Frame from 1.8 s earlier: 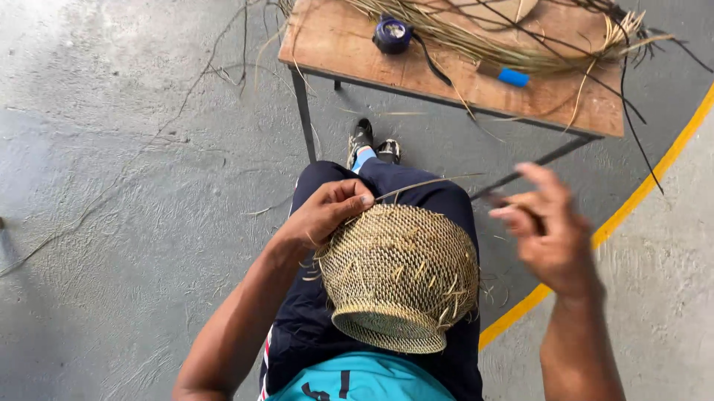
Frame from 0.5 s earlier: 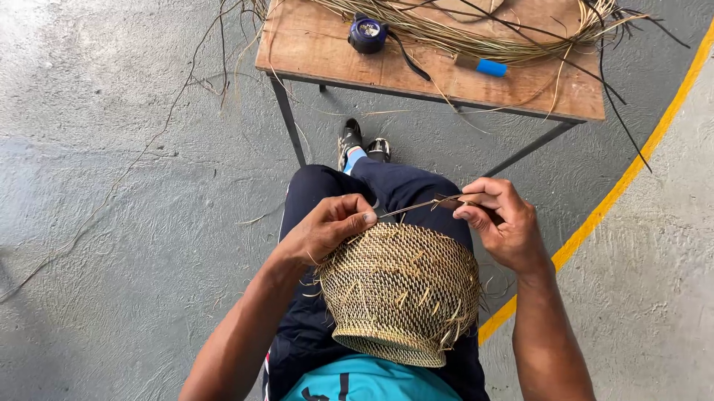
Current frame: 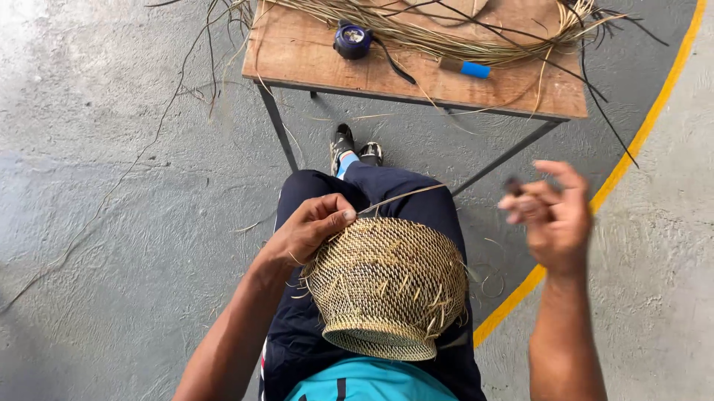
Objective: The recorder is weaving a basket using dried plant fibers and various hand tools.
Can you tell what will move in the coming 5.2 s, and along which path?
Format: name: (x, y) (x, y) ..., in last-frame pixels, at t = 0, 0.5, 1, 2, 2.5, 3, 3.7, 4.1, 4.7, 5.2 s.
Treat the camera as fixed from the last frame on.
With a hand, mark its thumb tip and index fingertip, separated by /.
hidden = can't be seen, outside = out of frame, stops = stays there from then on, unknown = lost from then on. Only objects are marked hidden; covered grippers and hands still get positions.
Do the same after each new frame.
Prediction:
woven fiber basket: (385, 286) (388, 290) (387, 293) (390, 293) (392, 295) (393, 296) (382, 291) (385, 288) (382, 292) (371, 245)
small knife with wooden handle: (529, 202) (467, 201) (488, 199) (466, 202) (473, 206) (480, 211) (553, 198) (497, 172) (466, 185) (430, 72)
thin fiber weaving strand: (399, 196) (400, 201) (411, 203) (400, 207) (404, 209) (408, 213) (386, 202) (383, 199) (384, 204) (355, 185)
left hand: (349, 210)/(352, 219) (354, 215)/(355, 225) (352, 217)/(353, 226) (356, 221)/(357, 231) (357, 222)/(357, 232) (359, 225)/(359, 236) (333, 226)/(335, 234) (329, 223)/(333, 231) (324, 229)/(328, 236) (319, 230)/(331, 229)
right hand: (528, 197)/(542, 171) (455, 199)/(462, 179) (480, 199)/(483, 181) (454, 204)/(453, 182) (463, 207)/(455, 179) (470, 215)/(464, 186) (542, 200)/(538, 183) (495, 169)/(496, 138) (470, 182)/(465, 163) (416, 73)/(420, 53)

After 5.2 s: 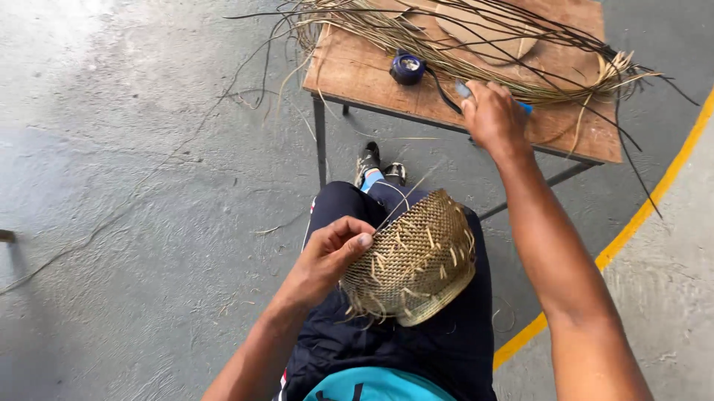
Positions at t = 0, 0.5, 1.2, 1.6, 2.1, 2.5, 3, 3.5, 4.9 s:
woven fiber basket: (413, 258) (413, 265) (420, 290) (426, 259) (437, 244) (436, 287) stops
thin fiber weaving strand: (404, 198) (408, 208) (414, 248) (416, 210) (463, 225) (450, 234) (435, 245) (457, 243) (528, 218)
left hand: (365, 237)/(374, 237) (364, 239)/(366, 247) (371, 256)/(370, 259) (379, 237)/(380, 241) (449, 256)/(460, 244) (447, 275)/(457, 256) (431, 233)/(428, 228) (443, 241)/(431, 236) (439, 236)/(446, 225)
right hand: (464, 103)/(469, 86) (463, 108)/(458, 103) (463, 255)/(445, 246) (534, 233)/(527, 213) (460, 277)/(512, 226) (462, 263)/(469, 205) (463, 249)/(477, 239) (468, 245)/(476, 241) (477, 234)/(483, 233)

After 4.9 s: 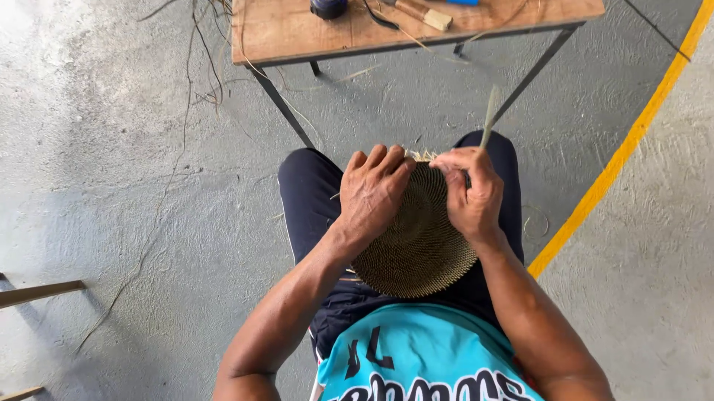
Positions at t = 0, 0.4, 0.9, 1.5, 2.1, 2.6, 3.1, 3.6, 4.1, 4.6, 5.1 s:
thin fiber weaving strand: (488, 125) (478, 160) (450, 195) (448, 196) (434, 192) (426, 189) (430, 124) (418, 204) (415, 184) (430, 188) (427, 188)
left hand: (409, 177)/(411, 163) (401, 184)/(406, 168) (394, 203)/(398, 178) (394, 202)/(397, 178) (391, 198)/(394, 175) (391, 195)/(396, 173) (392, 178)/(396, 156) (402, 177)/(399, 165) (388, 181)/(391, 161) (390, 192)/(393, 169) (393, 191)/(395, 170)
right hand: (440, 161)/(444, 159) (509, 126)/(527, 107) (436, 157)/(433, 151) (435, 159)/(432, 154) (414, 165)/(416, 161) (413, 165)/(417, 163) (413, 170)/(410, 162) (423, 257)/(421, 258) (421, 150)/(420, 139) (414, 158)/(417, 152) (410, 163)/(411, 159)

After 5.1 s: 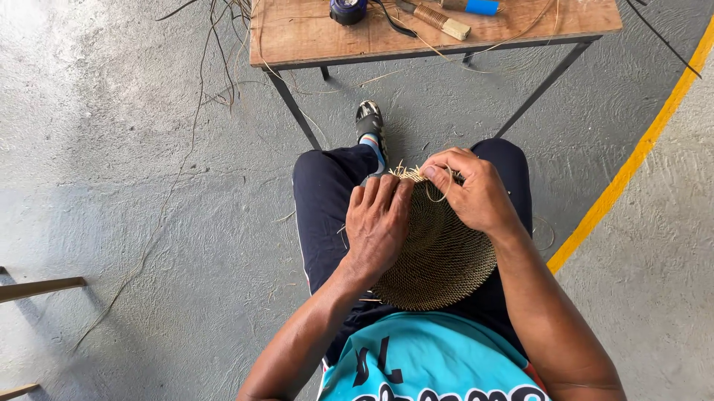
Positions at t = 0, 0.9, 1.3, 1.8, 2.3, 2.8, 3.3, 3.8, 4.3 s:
thin fiber weaving strand: (441, 197) (432, 147) (424, 205) (425, 190) (431, 188) (430, 189) (423, 179) (424, 186) (425, 193)
left hand: (405, 199)/(409, 178) (401, 189)/(405, 168) (416, 174)/(404, 172) (404, 186)/(405, 170) stops
right hand: (425, 171)/(425, 167) (426, 180)/(418, 171) (430, 253)/(423, 255) (436, 163)/(435, 151) (425, 162)/(425, 156) (421, 167)/(417, 164) (430, 175)/(419, 151) (424, 200)/(416, 198) (454, 185)/(459, 178)

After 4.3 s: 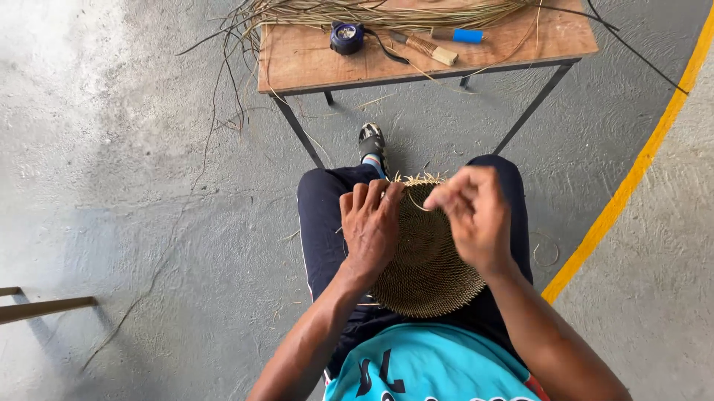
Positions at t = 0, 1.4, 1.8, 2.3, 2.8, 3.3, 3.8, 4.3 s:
thin fiber weaving strand: (415, 202) (435, 195) (431, 194) (434, 198) (436, 193) (437, 187) (428, 210) (419, 196)
left hand: (396, 200)/(399, 184) (405, 208)/(414, 180) (405, 194)/(407, 177) (412, 199)/(404, 195) (407, 191)/(401, 187) (405, 202)/(408, 185) (410, 208)/(412, 189) (401, 183)/(402, 179)
right hand: (441, 193)/(447, 187) (430, 178)/(427, 175) (431, 188)/(436, 179) (432, 190)/(439, 183) (423, 194)/(426, 184) (431, 202)/(430, 197) (431, 250)/(425, 253) (502, 185)/(501, 169)

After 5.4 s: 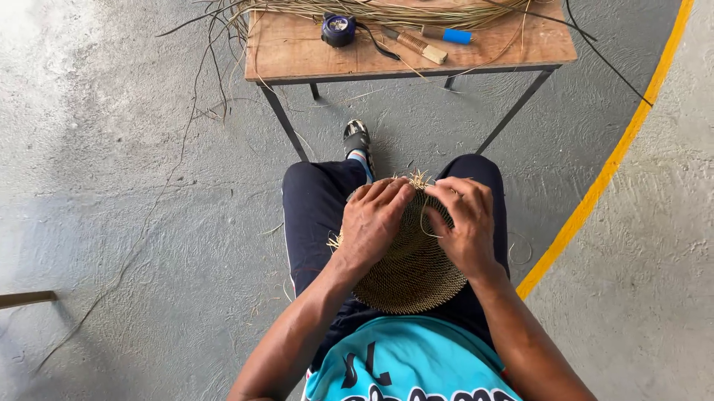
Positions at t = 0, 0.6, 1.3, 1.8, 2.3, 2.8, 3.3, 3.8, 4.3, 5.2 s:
thin fiber weaving strand: (424, 223) (433, 181) (439, 198) (415, 176) (419, 185) (424, 195) (435, 183) hidden hidden (428, 175)
left hand: (399, 205)/(411, 186) (407, 207)/(411, 187) (402, 214)/(412, 193) (399, 199)/(407, 181) (404, 202)/(408, 183) (416, 198)/(406, 193) (415, 200)/(409, 190) (403, 207)/(415, 178) (404, 203)/(423, 168) (414, 200)/(408, 189)
right hand: (429, 202)/(431, 183) (434, 174)/(437, 163) (442, 184)/(442, 177) (426, 184)/(419, 170) (418, 213)/(420, 209) (437, 185)/(444, 177) (434, 177)/(433, 168) (427, 184)/(424, 174) (424, 194)/(423, 188) (434, 175)/(441, 166)

